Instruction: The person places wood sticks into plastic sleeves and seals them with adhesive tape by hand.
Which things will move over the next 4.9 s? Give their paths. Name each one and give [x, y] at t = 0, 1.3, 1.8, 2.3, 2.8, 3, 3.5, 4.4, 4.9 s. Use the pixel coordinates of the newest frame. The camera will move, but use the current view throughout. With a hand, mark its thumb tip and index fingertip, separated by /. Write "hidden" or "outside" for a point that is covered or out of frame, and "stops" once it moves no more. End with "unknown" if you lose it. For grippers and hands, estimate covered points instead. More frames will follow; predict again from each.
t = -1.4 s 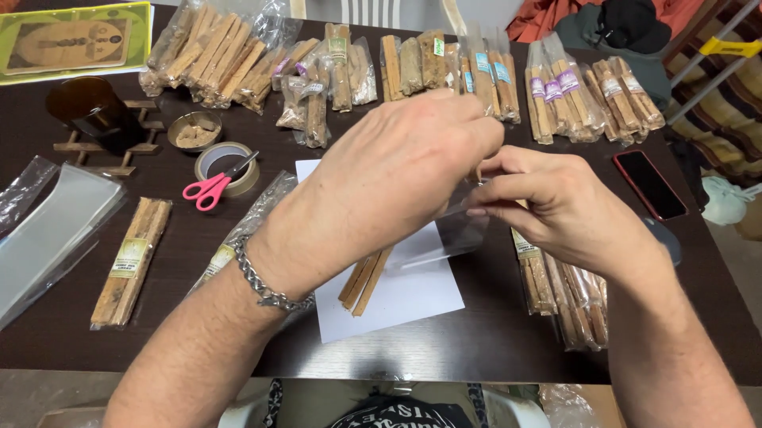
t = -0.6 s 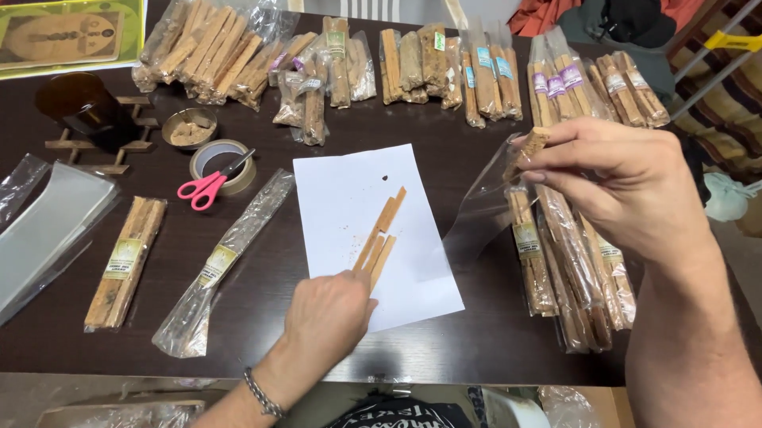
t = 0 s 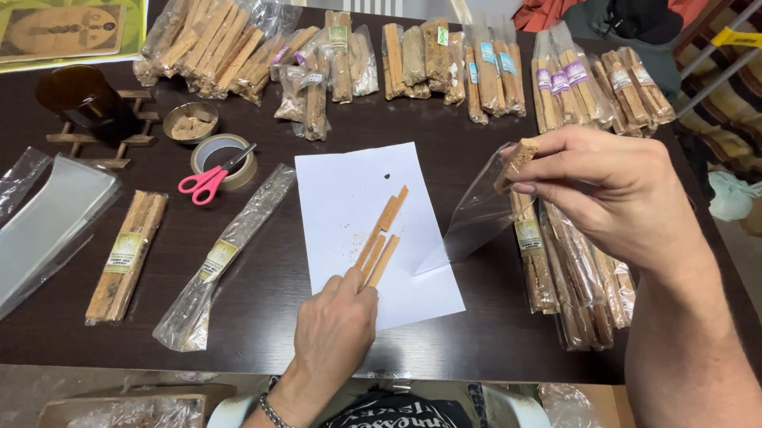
clear plastic sleeve: [474, 214] [522, 158] [450, 189] [453, 191] [470, 164] [473, 163] [485, 165] [479, 188] [487, 197]
rough wood stick: [516, 164] [506, 200] [492, 208] [478, 217] [462, 226] [457, 234] [425, 250] hidden hidden
long thick wood stick: [380, 266] [334, 227] [485, 75] [528, 82] [464, 172] [471, 163] [499, 176] [502, 203] [517, 223]
left hand: [359, 292]/[357, 315] [303, 225]/[264, 197] [491, 55]/[464, 44] [497, 158]/[479, 38] [454, 227]/[456, 217] [471, 210]/[456, 210] [455, 207]/[429, 211] [365, 256]/[360, 259] [352, 272]/[364, 278]
right hand: [521, 188]/[518, 177] [577, 99]/[588, 95] [480, 182]/[478, 173] [481, 151]/[484, 142] [503, 120]/[509, 110] [516, 101]/[525, 90] [545, 107]/[554, 86] [514, 169]/[515, 159] [528, 171]/[527, 167]

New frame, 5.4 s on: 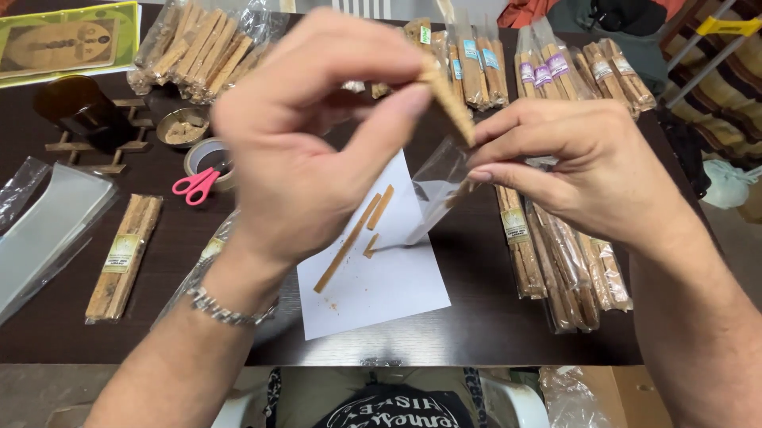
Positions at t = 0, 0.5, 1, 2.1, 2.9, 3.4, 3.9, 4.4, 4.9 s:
clear plastic sleeve: [438, 190] [433, 199] [443, 184] [462, 182] [466, 179] [470, 176] [473, 178] [475, 182] [474, 184]
long thick wood stick: [457, 195] [458, 191] [459, 188] [474, 188] [474, 198] [476, 190] [483, 190] stops
medium wood stick: [448, 101] [490, 127] [433, 198] [455, 222] [452, 216] [451, 211] [450, 223] [456, 223] [458, 227]
short wood piece: [371, 246] [371, 246] [371, 246] hidden hidden hidden hidden hidden [387, 176]
left hand: [420, 81]/[418, 76] [479, 91]/[493, 100] [432, 116]/[437, 120] [438, 244]/[427, 240] [452, 236]/[444, 235] [448, 237]/[440, 230] [442, 244]/[440, 230] [374, 229]/[376, 222] [394, 179]/[404, 176]
right hand: [472, 178]/[468, 168] [468, 182]/[471, 174] [473, 169]/[472, 161] [489, 155]/[486, 150] [497, 153]/[496, 150] [507, 149]/[506, 147] [512, 146]/[512, 143] [515, 144]/[517, 142] [509, 153]/[508, 148]

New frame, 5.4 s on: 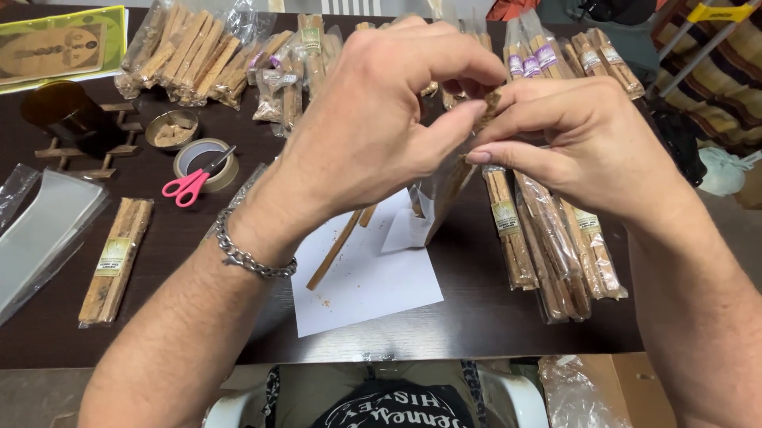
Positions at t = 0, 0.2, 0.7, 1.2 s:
clear plastic sleeve: [438, 196] [435, 199] [439, 185] [439, 178]
short wood piece: [488, 107] [486, 110] [469, 118] [460, 122]
left hand: [478, 98]/[499, 89] [476, 109]/[492, 104] [443, 203]/[420, 166] [441, 191]/[422, 198]
right hand: [472, 156]/[471, 151] [471, 157]/[470, 151] [462, 156]/[463, 147] [454, 157]/[454, 153]

